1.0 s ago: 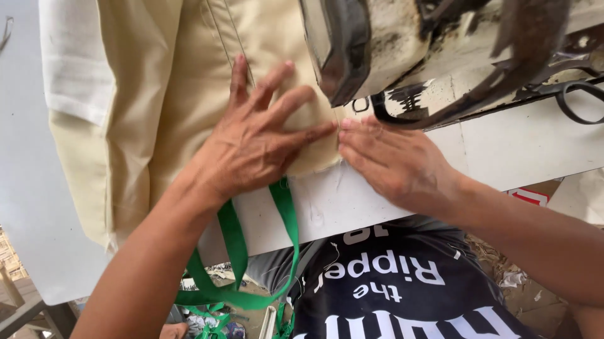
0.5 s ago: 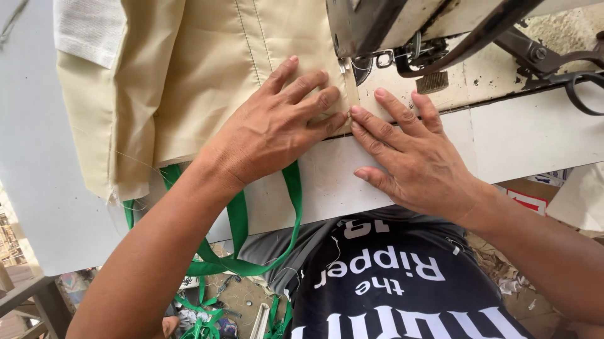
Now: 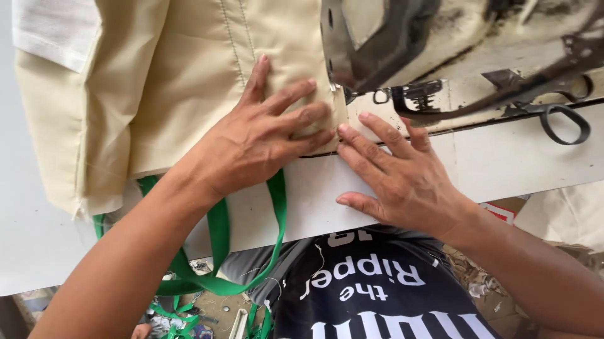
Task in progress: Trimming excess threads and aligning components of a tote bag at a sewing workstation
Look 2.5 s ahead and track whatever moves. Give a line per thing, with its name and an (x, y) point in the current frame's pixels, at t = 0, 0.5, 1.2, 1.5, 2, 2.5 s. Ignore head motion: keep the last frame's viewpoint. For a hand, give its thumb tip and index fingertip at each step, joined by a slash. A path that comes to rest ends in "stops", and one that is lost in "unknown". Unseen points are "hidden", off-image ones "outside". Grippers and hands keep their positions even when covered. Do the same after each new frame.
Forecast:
cream tote bag with green handles: (184, 89) (157, 65) (151, 70) (118, 24) (38, 184) (43, 190)
large black scissors: (528, 97) (528, 97) (528, 97) (528, 97) (517, 88) hidden
left hand: (309, 138)/(329, 129) (291, 90)/(325, 89) (299, 83)/(326, 78) (280, 29)/outside (211, 145)/(189, 119) (205, 146)/(195, 135)
right hand: (334, 198)/(340, 148) (324, 183)/(330, 111) (517, 149)/(555, 95) (572, 120)/(566, 86) (522, 124)/(542, 108) unknown

